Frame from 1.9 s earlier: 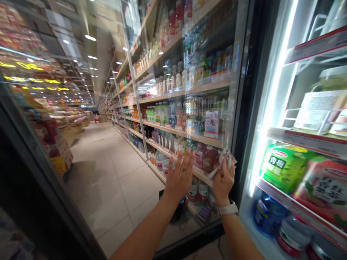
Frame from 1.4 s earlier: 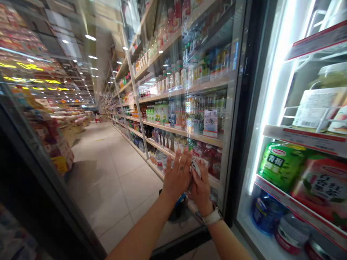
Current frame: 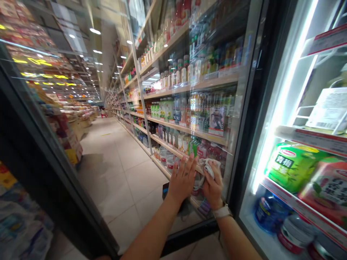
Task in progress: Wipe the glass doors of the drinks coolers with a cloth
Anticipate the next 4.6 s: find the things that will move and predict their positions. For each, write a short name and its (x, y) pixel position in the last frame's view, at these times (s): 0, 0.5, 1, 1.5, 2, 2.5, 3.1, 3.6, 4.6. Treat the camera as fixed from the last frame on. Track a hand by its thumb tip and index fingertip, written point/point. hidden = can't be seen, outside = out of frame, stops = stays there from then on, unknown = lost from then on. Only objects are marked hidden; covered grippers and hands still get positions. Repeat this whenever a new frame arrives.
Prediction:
white cloth: (210, 168) (201, 171) (217, 168) (227, 165) (233, 164) (205, 172) (206, 171) (201, 175) (233, 164)
right hand: (207, 177)/(200, 169) (199, 182)/(195, 171) (212, 178)/(212, 165) (221, 174)/(224, 162) (227, 171)/(230, 159) (203, 182)/(196, 174) (203, 181)/(196, 174) (197, 183)/(193, 174) (226, 172)/(229, 161)

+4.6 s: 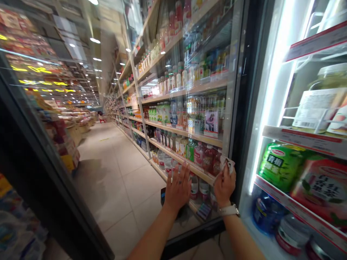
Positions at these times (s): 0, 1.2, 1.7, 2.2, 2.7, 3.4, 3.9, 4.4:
white cloth: (227, 165) (201, 178) (195, 180) (214, 169) (198, 169) (215, 163) (228, 163) (210, 170)
right hand: (221, 173)/(223, 162) (200, 183)/(194, 179) (191, 184)/(186, 181) (211, 177)/(211, 165) (195, 176)/(193, 165) (211, 170)/(211, 159) (223, 168)/(226, 157) (208, 176)/(202, 167)

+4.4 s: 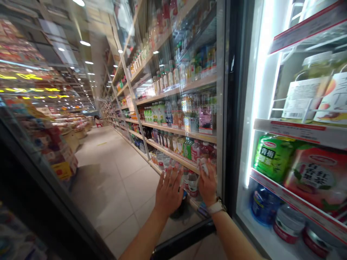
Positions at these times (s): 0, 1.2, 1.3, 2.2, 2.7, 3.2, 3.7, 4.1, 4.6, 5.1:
white cloth: (205, 167) (180, 181) (172, 189) (198, 178) (191, 183) (204, 162) (189, 169) (156, 172) (115, 128) (117, 174)
glass cooler door: (141, 116) (141, 117) (141, 118) (146, 116) (146, 116) (144, 117) (140, 117) (126, 110) (106, 106) (101, 108)
left hand: (181, 184)/(181, 169) (166, 182)/(160, 168) (164, 182)/(161, 169) (190, 195)/(185, 176) (186, 193)/(185, 177) (160, 176)/(154, 163) (161, 178)/(154, 164) (155, 184)/(143, 171) (90, 160)/(50, 141) (94, 162)/(56, 145)
right hand: (203, 173)/(197, 164) (177, 185)/(169, 179) (169, 191)/(161, 189) (196, 181)/(189, 177) (188, 191)/(181, 184) (202, 170)/(202, 157) (188, 174)/(180, 164) (158, 180)/(148, 179) (121, 140)/(99, 132) (120, 183)/(107, 182)

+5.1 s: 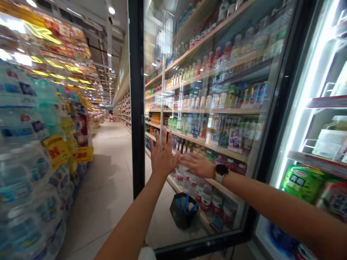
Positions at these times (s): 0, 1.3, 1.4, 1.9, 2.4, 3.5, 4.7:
white cloth: (184, 163) (187, 154) (190, 165) (190, 122) (188, 170) (190, 123) (191, 153)
glass cooler door: (202, 118) (203, 117) (203, 117) (205, 117) (204, 115) (197, 115) (206, 112)
left hand: (178, 150)/(170, 133) (174, 148)/(170, 132) (174, 148)/(170, 133) (176, 149)/(171, 133) (176, 149)/(170, 133) (178, 150)/(170, 133) (190, 162)/(181, 146)
right hand: (186, 170)/(177, 167) (186, 163)/(181, 162) (189, 172)/(183, 169) (190, 129)/(180, 123) (190, 178)/(180, 174) (191, 131)/(181, 128) (197, 161)/(186, 149)

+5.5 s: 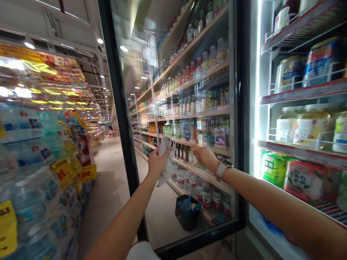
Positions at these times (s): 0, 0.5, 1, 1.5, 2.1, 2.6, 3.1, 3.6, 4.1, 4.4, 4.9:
white cloth: (166, 159) (177, 130) (174, 150) (170, 130) (168, 129) (168, 144) (171, 175) (172, 171) (165, 153) (175, 187) (177, 160)
left hand: (171, 151)/(168, 149) (174, 136)/(180, 128) (175, 155)/(186, 149) (173, 136)/(182, 126) (170, 135)/(180, 125) (166, 148)/(179, 143) (175, 180)/(185, 174) (173, 174)/(183, 169) (161, 159)/(169, 149) (174, 192)/(184, 188) (173, 165)/(180, 156)
right hand: (191, 150)/(192, 153) (186, 139)/(186, 126) (186, 144)/(186, 131) (187, 144)/(186, 132) (186, 144)/(186, 132) (186, 144)/(186, 132) (186, 153)/(188, 141) (185, 159)/(188, 147) (187, 170)/(186, 158) stops

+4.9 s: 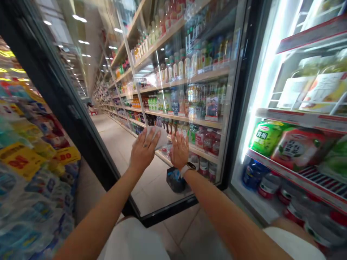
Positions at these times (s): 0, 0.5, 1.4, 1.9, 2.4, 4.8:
white cloth: (156, 138) (129, 135) (158, 144) (160, 151) (161, 145) hidden
glass cooler door: (158, 92) (157, 93) (151, 90) (154, 91) (152, 91) hidden
left hand: (152, 144)/(159, 133) (129, 146)/(134, 133) (153, 150)/(161, 139) (155, 157)/(164, 149) (154, 150)/(163, 144) unknown

